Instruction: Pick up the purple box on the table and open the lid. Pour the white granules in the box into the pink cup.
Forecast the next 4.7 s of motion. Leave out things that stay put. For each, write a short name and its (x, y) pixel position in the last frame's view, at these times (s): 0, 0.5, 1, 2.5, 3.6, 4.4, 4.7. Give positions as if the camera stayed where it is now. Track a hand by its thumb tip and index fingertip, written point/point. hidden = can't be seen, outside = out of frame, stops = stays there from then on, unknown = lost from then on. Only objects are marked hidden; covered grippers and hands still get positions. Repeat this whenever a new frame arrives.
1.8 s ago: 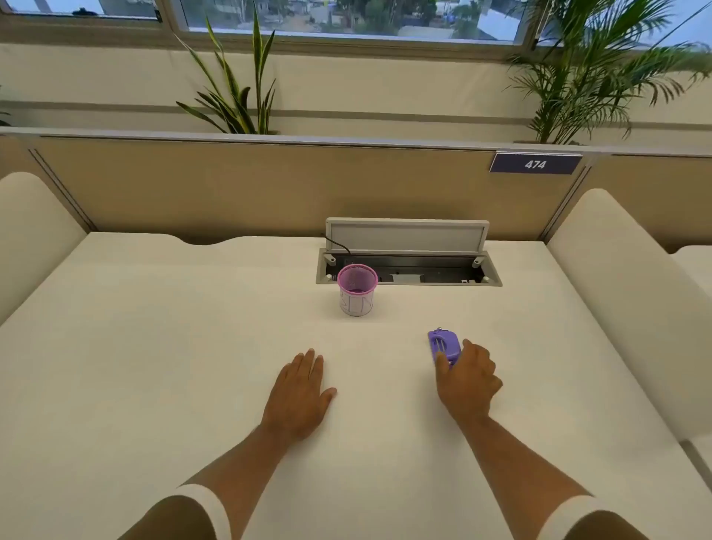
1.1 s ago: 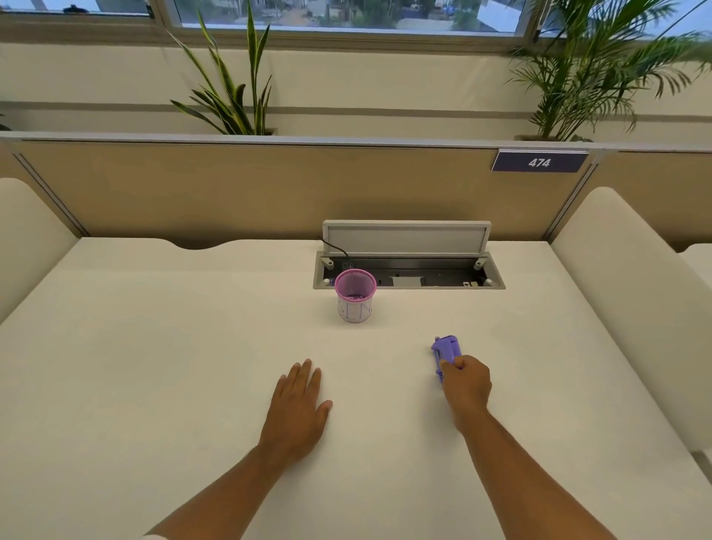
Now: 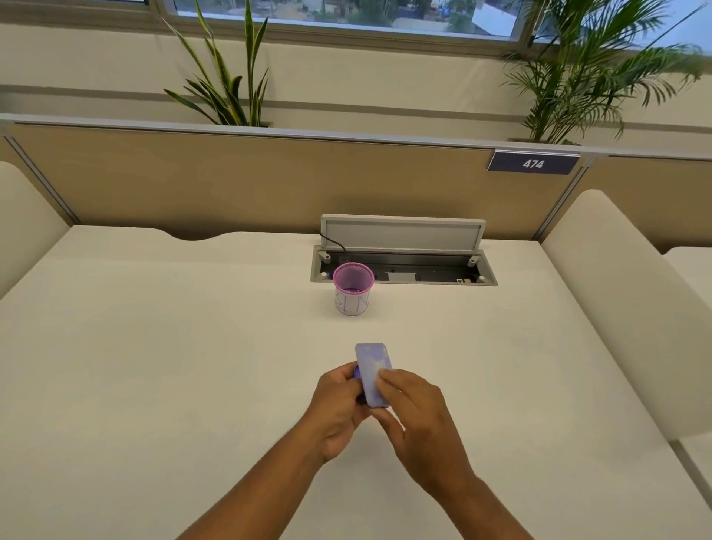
purple box (hole punch): (370, 376) (369, 380) (367, 393) (348, 386) (344, 243) (347, 258) (349, 262)
translucent plastic lid: (375, 372) (372, 375) (375, 371) (416, 394) stops
left hand: (365, 371)/(381, 373) (363, 374)/(381, 371) (362, 371)/(381, 377) (338, 396)/(358, 382) (340, 230)/(342, 234) (341, 247)/(340, 240) (341, 248)/(341, 242)
right hand: (377, 414)/(384, 381) (369, 421)/(370, 393) (381, 391)/(381, 381) (432, 406)/(440, 415) (371, 243)/(377, 230) (348, 288)/(358, 263) (348, 293)/(359, 273)

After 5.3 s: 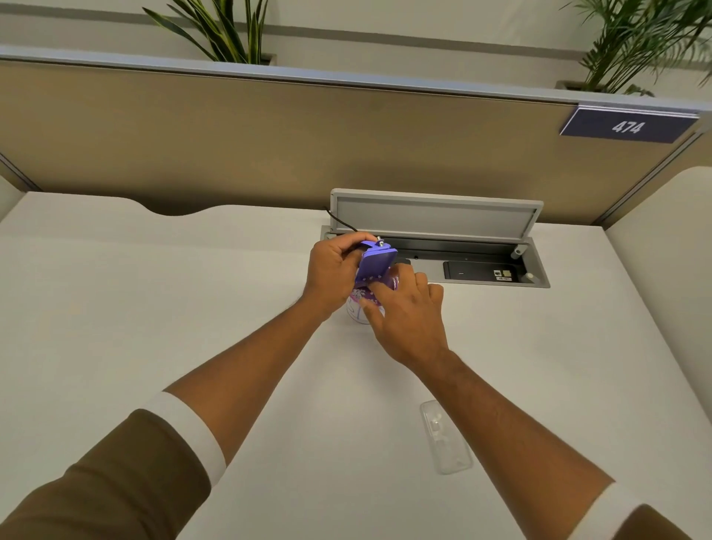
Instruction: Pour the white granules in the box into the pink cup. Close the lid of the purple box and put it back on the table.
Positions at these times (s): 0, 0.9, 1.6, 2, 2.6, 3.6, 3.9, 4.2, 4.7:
purple box (hole punch): (375, 264) (375, 264) (371, 262) (374, 263) (346, 236) (368, 366) (373, 421) (375, 448) (389, 483)
translucent plastic lid: (445, 436) (445, 436) (445, 436) (445, 436) (445, 436) (445, 436) (453, 443) (460, 448) (488, 455)
left hand: (362, 248)/(365, 238) (360, 246)/(364, 236) (356, 245)/(359, 234) (359, 248)/(360, 237) (337, 235)/(342, 227) (359, 364)/(374, 360) (367, 424)/(386, 413) (360, 442)/(379, 431) (359, 454)/(389, 450)
right hand: (365, 300)/(374, 283) (365, 296)/(376, 281) (357, 301)/(371, 277) (356, 303)/(370, 275) (372, 298)/(377, 276) (447, 433)/(466, 413) (438, 458)/(472, 443) (461, 455)/(476, 451) (499, 463)/(486, 438)

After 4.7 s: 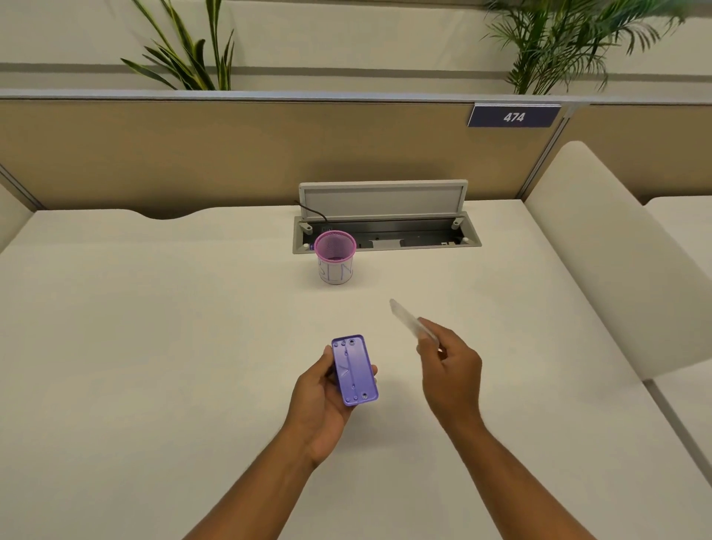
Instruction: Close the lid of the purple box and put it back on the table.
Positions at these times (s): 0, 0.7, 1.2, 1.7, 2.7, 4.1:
purple box (hole punch): (355, 370) (351, 360) (351, 354) (353, 347) (343, 343) (355, 348)
translucent plastic lid: (414, 323) (354, 348) (353, 345) (354, 341) (343, 342) (355, 347)
left hand: (330, 350)/(354, 350) (333, 348)/(357, 344) (331, 341)/(356, 340) (332, 336)/(356, 336) (320, 324)/(341, 317) (332, 326)/(354, 321)
right hand: (427, 336)/(418, 324) (361, 377)/(362, 351) (357, 379)/(357, 351) (350, 383)/(351, 350) (372, 354)/(365, 366) (373, 319)/(365, 320)

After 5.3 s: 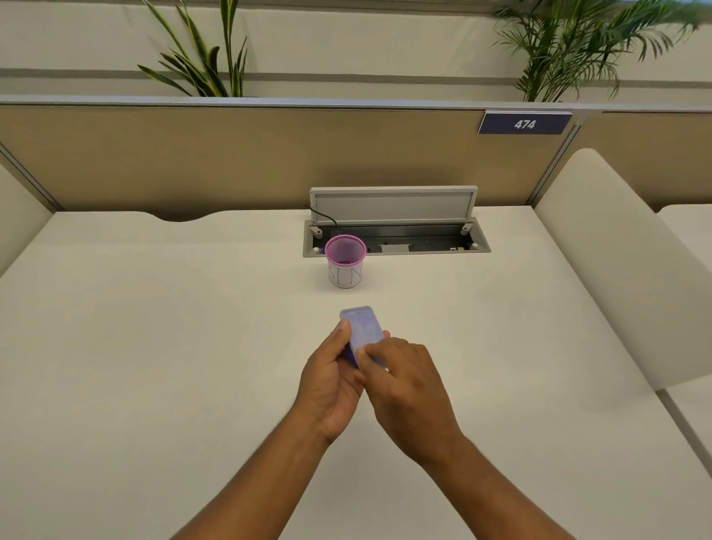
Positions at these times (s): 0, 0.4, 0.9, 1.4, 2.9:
purple box (hole punch): (363, 340) (358, 335) (383, 315) (409, 318) (412, 328)
left hand: (343, 328)/(363, 327) (350, 321)/(342, 307) (345, 310)/(356, 308) (323, 347)/(313, 323) (322, 356)/(311, 329)
right hand: (371, 365)/(364, 354) (374, 361)/(377, 341) (396, 330)/(395, 321) (420, 330)/(421, 328) (426, 348)/(425, 351)

